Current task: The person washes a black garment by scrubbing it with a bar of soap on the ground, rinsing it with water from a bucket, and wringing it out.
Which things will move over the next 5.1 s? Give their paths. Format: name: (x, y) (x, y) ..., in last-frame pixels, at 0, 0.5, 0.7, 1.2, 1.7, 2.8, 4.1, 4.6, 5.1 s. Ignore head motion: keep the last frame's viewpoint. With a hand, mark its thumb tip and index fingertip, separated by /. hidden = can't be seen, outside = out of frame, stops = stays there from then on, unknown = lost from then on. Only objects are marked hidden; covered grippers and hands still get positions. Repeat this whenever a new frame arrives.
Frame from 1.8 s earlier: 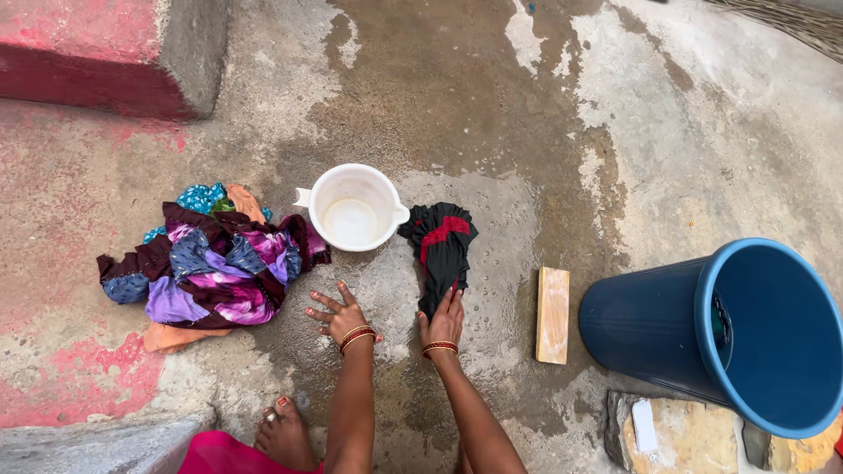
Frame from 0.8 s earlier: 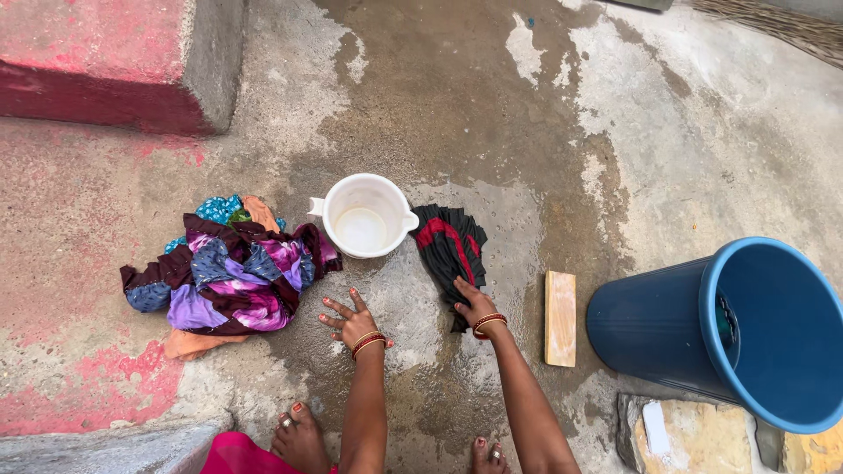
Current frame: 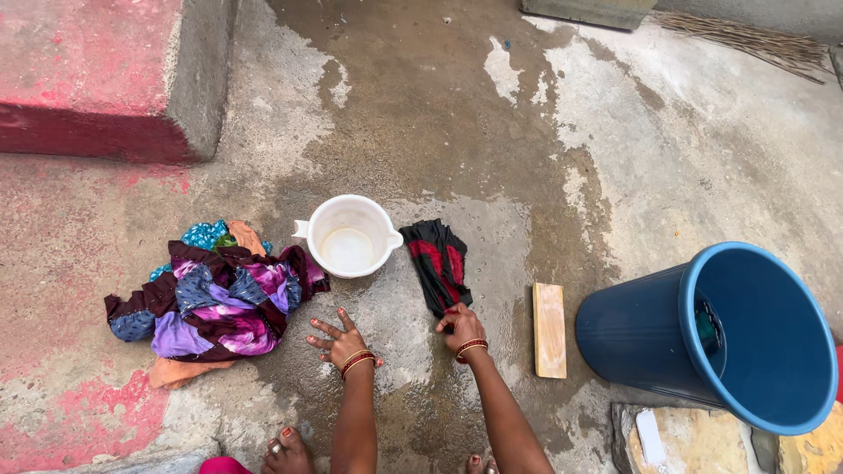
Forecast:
black garment with red trim: (437, 263) (653, 218) (448, 237) (437, 269) (436, 262) (452, 257) (638, 185) (442, 260) (438, 261)
left hand: (352, 344)/(337, 301) (382, 353)/(338, 299) (381, 354)/(336, 300) (376, 351)/(336, 297) (375, 349)/(337, 297) (383, 346)/(343, 293) stops
right hand: (448, 332)/(442, 326) (549, 227)/(540, 228) (460, 299)/(454, 299) (455, 292)/(479, 281) (441, 323)/(453, 291) (481, 301)/(482, 276) (538, 216)/(529, 208) (449, 311)/(445, 306) (415, 318)/(445, 296)

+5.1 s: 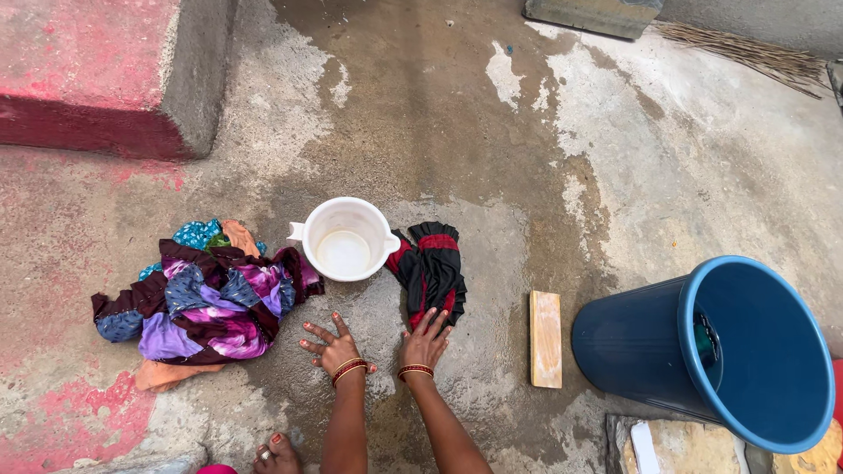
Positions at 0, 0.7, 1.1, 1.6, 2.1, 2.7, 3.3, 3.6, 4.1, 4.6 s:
black garment with red trim: (429, 273) (576, 218) (430, 273) (432, 273) (638, 261) (433, 268) (430, 268) (556, 280) (432, 277) (431, 275)
left hand: (374, 366)/(333, 312) (371, 364)/(331, 311) (377, 367)/(332, 314) (377, 364)/(333, 310) (376, 366)/(330, 311) (375, 364)/(336, 311) (376, 365)/(332, 312) (374, 365)/(329, 311) (373, 362)/(332, 309) (355, 335)/(376, 297)
right hand: (405, 330)/(436, 308) (489, 261)/(497, 244) (445, 346)/(436, 329) (431, 327)/(446, 296) (655, 262)/(690, 242) (437, 342)/(433, 318) (428, 333)/(434, 301) (597, 281)/(623, 251) (424, 330)/(418, 307) (411, 353)/(417, 313)

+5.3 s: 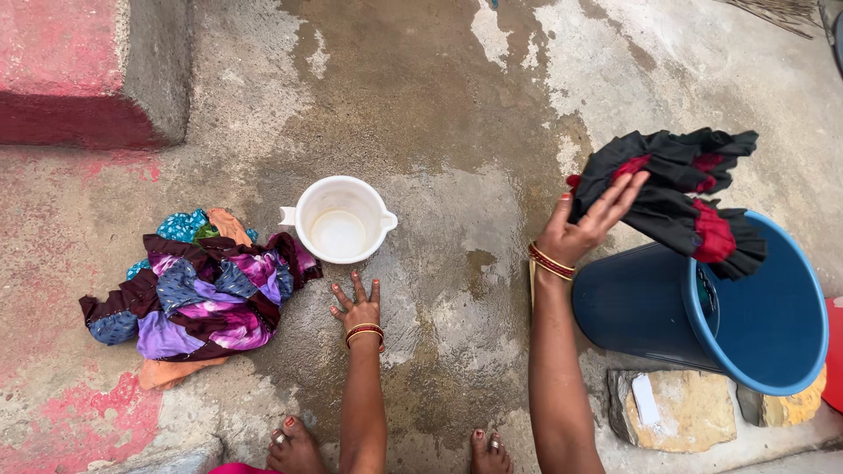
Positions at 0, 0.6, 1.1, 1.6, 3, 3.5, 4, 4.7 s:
black garment with red trim: (669, 195) (441, 236) (437, 223) (434, 224) (438, 261) (428, 259) (530, 250) (422, 250)
left hand: (357, 321)/(376, 276) (357, 322)/(375, 275) (352, 324)/(374, 275) (355, 325)/(375, 275) (372, 347)/(374, 275) (363, 339)/(372, 276) (365, 339)/(374, 277) (370, 349)/(374, 283)
right hand: (569, 198)/(626, 176) (485, 288)/(459, 264) (480, 215)/(505, 179) (458, 233)/(493, 208) (444, 292)/(444, 284) (410, 303)/(451, 284) (543, 258)/(582, 244) (419, 312)/(441, 276)

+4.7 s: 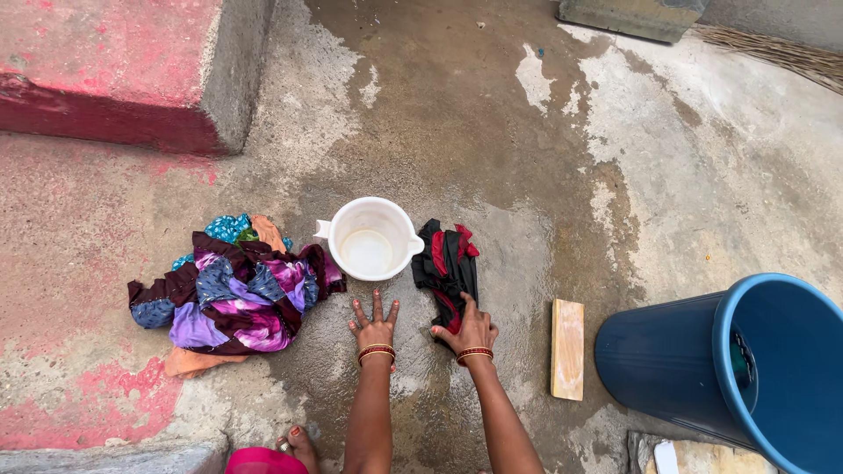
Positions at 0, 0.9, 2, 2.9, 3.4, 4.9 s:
black garment with red trim: (447, 270) (689, 278) (449, 280) (456, 272) (451, 306) (546, 297)
left hand: (385, 362)/(396, 297) (379, 353)/(393, 291) (388, 353)/(400, 287) (391, 355)/(403, 290) (426, 350)/(400, 289) (496, 298)/(481, 284)
right hand: (437, 331)/(463, 297) (569, 267)/(618, 254) (465, 328)/(487, 299) (458, 343)/(461, 318) (449, 376)/(453, 354) (625, 295)/(643, 289)

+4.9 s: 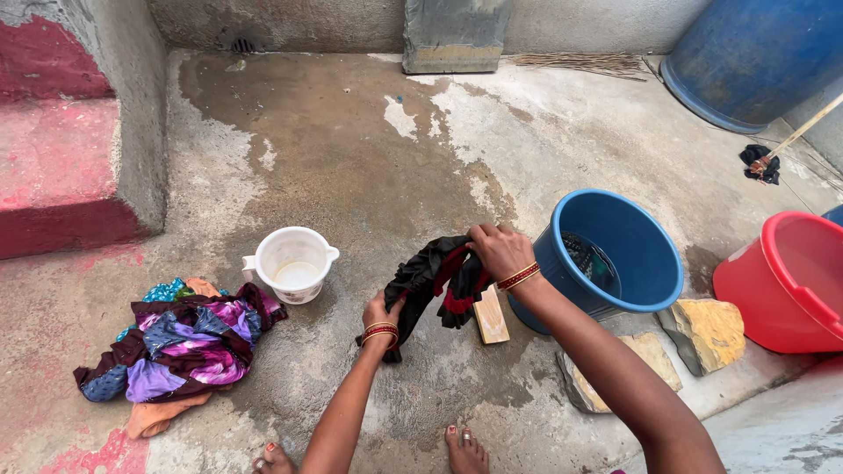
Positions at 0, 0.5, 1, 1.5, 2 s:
black garment with red trim: (432, 276) (413, 275) (410, 311) (405, 284) (413, 176)
left hand: (404, 297)/(390, 291) (389, 276)/(381, 260) (416, 276)/(422, 268) (379, 248)/(382, 242) (359, 201)/(364, 197)
right hand: (468, 245)/(478, 237) (488, 240)/(490, 238) (436, 334)/(421, 307) (486, 288)/(499, 270) (480, 221)/(495, 215)

